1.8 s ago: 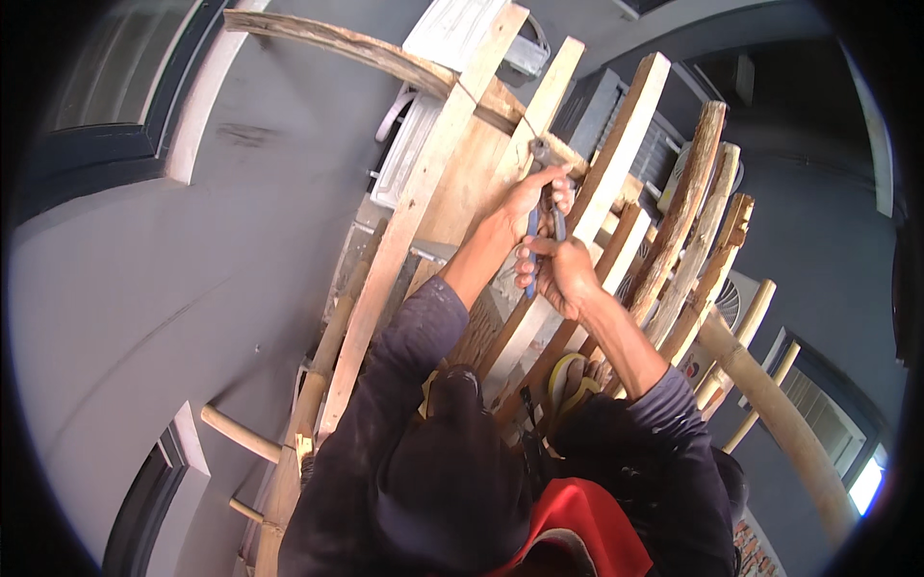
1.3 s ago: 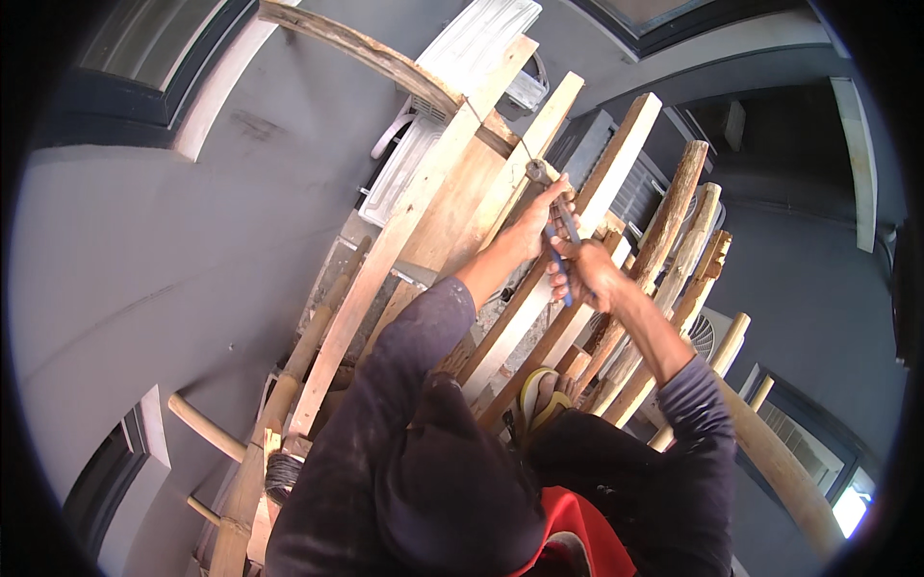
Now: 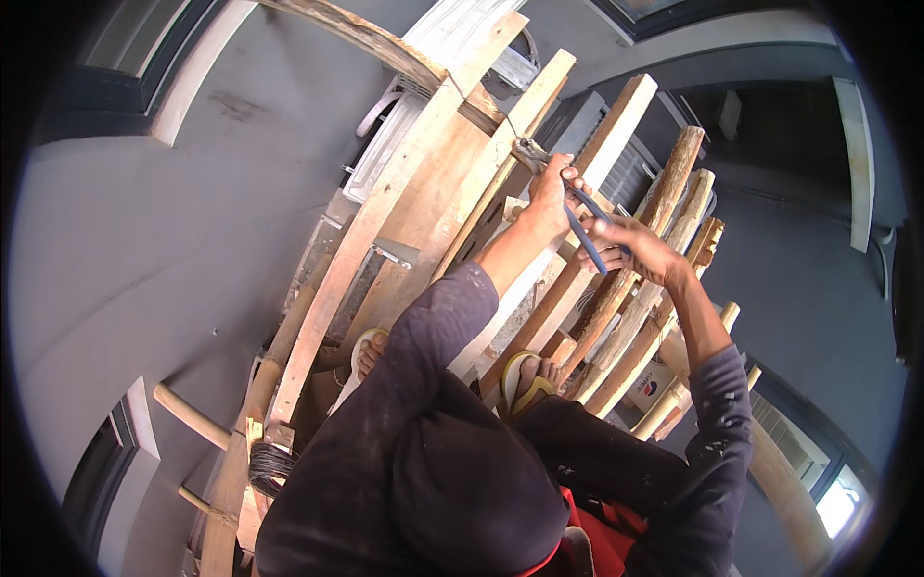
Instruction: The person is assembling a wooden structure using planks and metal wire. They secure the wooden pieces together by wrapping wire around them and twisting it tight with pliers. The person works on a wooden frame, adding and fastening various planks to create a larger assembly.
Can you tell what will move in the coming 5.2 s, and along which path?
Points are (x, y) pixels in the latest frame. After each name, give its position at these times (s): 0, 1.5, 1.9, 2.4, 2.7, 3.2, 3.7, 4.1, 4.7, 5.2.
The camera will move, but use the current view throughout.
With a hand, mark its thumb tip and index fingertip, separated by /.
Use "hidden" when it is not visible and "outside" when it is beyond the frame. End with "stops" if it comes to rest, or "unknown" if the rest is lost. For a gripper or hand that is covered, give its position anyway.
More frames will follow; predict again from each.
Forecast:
left hand: (569, 156)/(563, 171) (561, 152)/(560, 174) (544, 143)/(556, 165) (562, 153)/(559, 171) (570, 142)/(570, 168) (553, 153)/(548, 170) (560, 151)/(559, 177) (559, 144)/(556, 168) stops
right hand: (601, 217)/(583, 228) (593, 213)/(564, 220) (568, 231)/(565, 228) (567, 241)/(567, 237) (586, 233)/(595, 210) (566, 235)/(552, 241) (561, 247)/(601, 193) (593, 243)/(607, 197) (577, 239)/(602, 180) (600, 231)/(605, 184)

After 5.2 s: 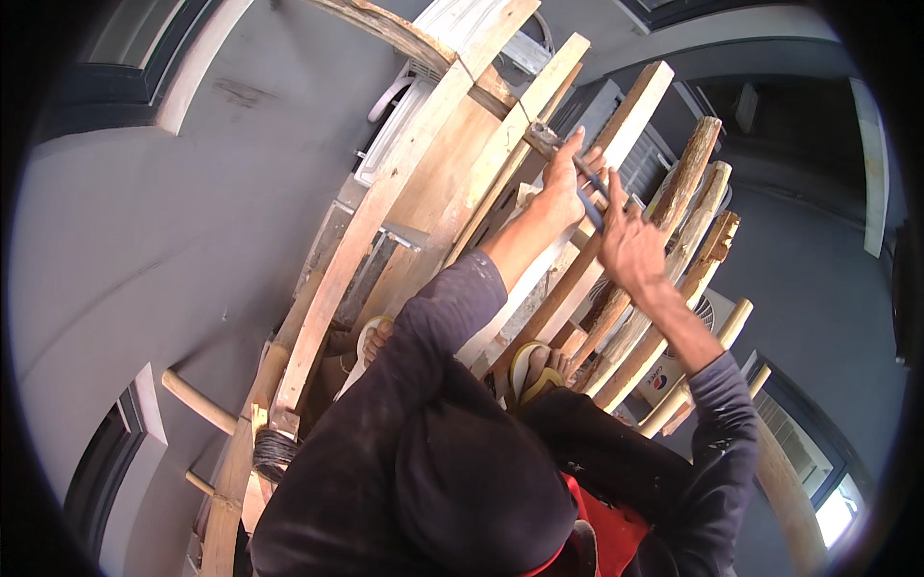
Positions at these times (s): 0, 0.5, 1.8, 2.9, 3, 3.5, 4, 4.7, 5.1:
blue-handled pliers: (577, 173) (576, 176) (582, 177) (539, 228) (530, 235) (473, 281) (471, 262) (277, 383) (356, 535)
left hand: (583, 130)/(582, 151) (568, 135)/(575, 157) (582, 134)/(581, 154) (546, 227)/(540, 208) (531, 239)/(522, 203) (467, 293)/(473, 257) (404, 266)/(409, 263) (276, 390)/(272, 396) (377, 495)/(369, 507)
right hand: (616, 220)/(623, 171) (599, 237)/(625, 186) (603, 241)/(621, 181) (567, 314)/(557, 254) (564, 321)/(547, 264) (532, 349)/(502, 303) (542, 346)/(482, 295) (409, 355)/(382, 336) (436, 300)/(424, 280)

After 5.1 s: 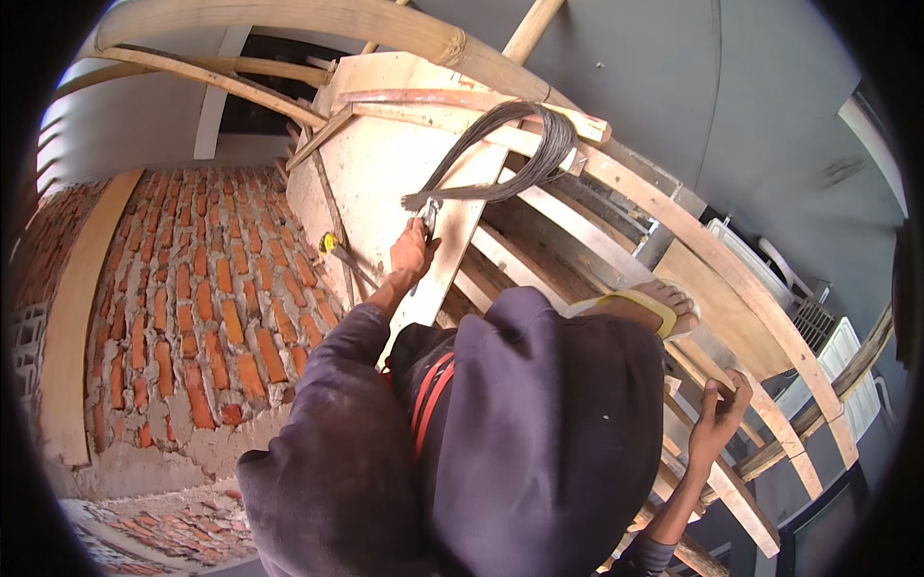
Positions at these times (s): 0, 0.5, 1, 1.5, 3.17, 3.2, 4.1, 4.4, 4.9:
looped bundle of dark wire: (501, 151) (501, 151) (501, 151) (501, 151) (337, 118) (321, 115) (873, 338) (812, 328) (761, 301)
left hand: (439, 242)/(420, 228) (426, 260)/(412, 248) (413, 245)/(397, 241) (387, 207)/(374, 200) (257, 53)/(296, 24) (242, 43)/(286, 13) (867, 307)/(868, 275) (783, 307)/(794, 275) (720, 161)/(725, 190)
right hand: (714, 382)/(729, 372) (722, 397)/(735, 385) (711, 396)/(725, 385) (710, 394)/(723, 384) (712, 391)/(724, 383) (713, 390)/(725, 383) (821, 397)/(836, 385) (774, 349)/(772, 346) (738, 324)/(750, 319)

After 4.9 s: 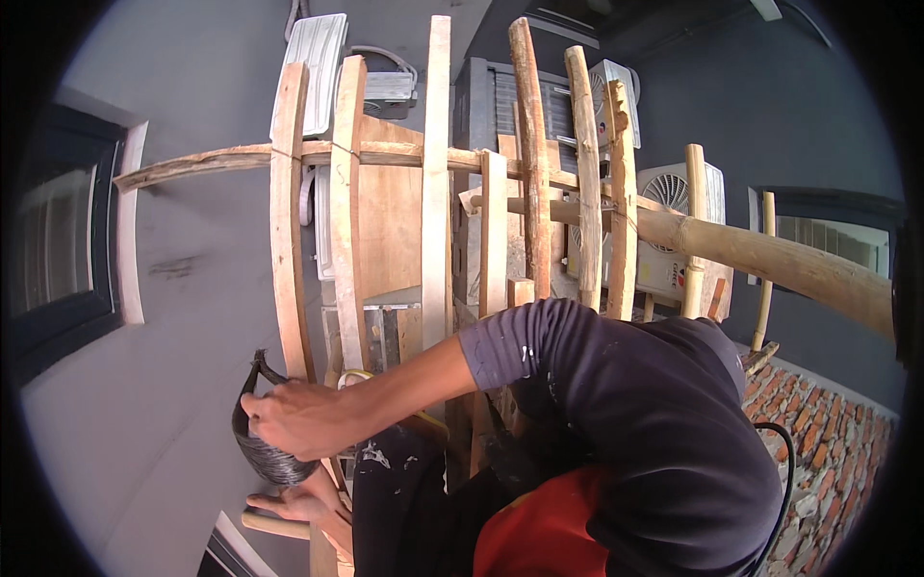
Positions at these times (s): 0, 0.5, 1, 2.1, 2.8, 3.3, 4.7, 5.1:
looped bundle of dark wire: (269, 426) (268, 420) (280, 410) (307, 371) (288, 388) (289, 393) (300, 379) (300, 378)
left hand: (247, 489)/(257, 446) (273, 451)/(279, 425) (300, 423)/(300, 413) (307, 404)/(310, 396) (268, 419)/(267, 408) (270, 422)/(268, 412) (302, 408)/(307, 403) (297, 404)/(302, 398)
right hand: (293, 432)/(284, 421) (297, 436)/(289, 420) (294, 404)/(299, 403) (319, 393)/(345, 397) unknown

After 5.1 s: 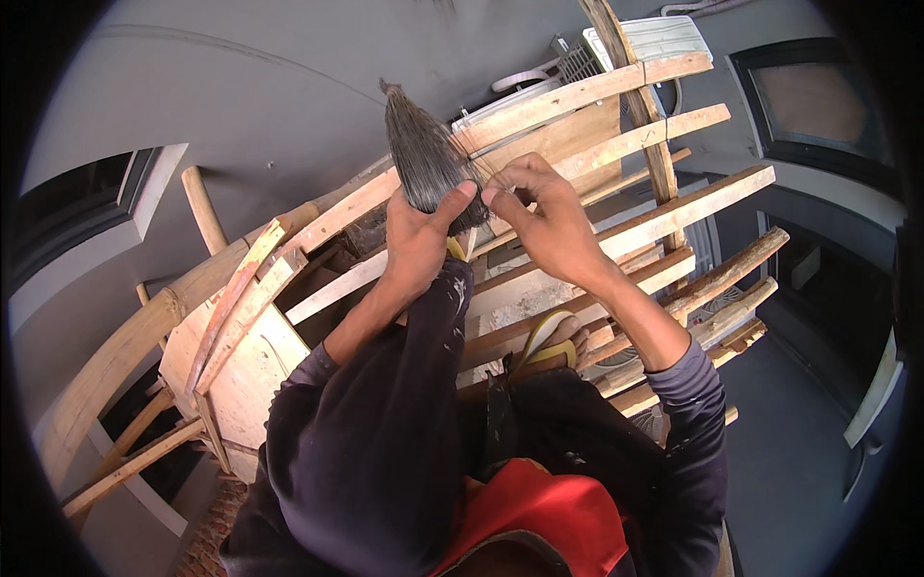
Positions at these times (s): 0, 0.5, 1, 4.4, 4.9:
looped bundle of dark wire: (432, 163) (442, 154) (378, 150) (237, 464) (300, 480)
thin strands of tie wire: (491, 176) (509, 192) (890, 288) hidden (861, 274)
left hand: (467, 183)/(462, 184) (475, 166)/(469, 162) (400, 129)/(405, 125) (391, 258)/(381, 249) (447, 230)/(431, 211)
right hand: (486, 194)/(496, 198) (524, 226)/(517, 231) unknown

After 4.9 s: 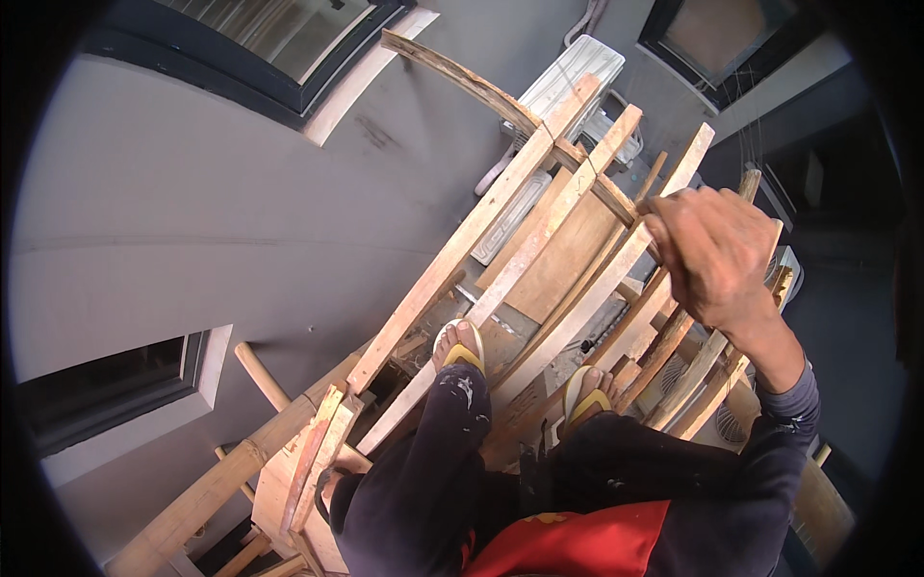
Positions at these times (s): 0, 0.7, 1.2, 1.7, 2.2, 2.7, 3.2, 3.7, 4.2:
thin strands of tie wire: (748, 166) (490, 318) (519, 328) (529, 366) (520, 326) (503, 321) (566, 244) (567, 270) (561, 259)
left hand: (465, 340)/(448, 329) (421, 239)/(472, 237) (402, 246)/(416, 235) (356, 264)/(350, 247) (293, 274)/(297, 255) (329, 260)/(327, 235) (520, 283)/(536, 252) (546, 294)/(554, 270) (528, 290)/(526, 251)
right hand: (644, 223)/(665, 221) (515, 350)/(514, 333) (596, 373)/(585, 350) (587, 396)/(589, 386) (586, 365)/(579, 360) (589, 378)/(597, 368) (724, 148)/(681, 65) (721, 121)/(691, 54) (697, 158)/(664, 122)

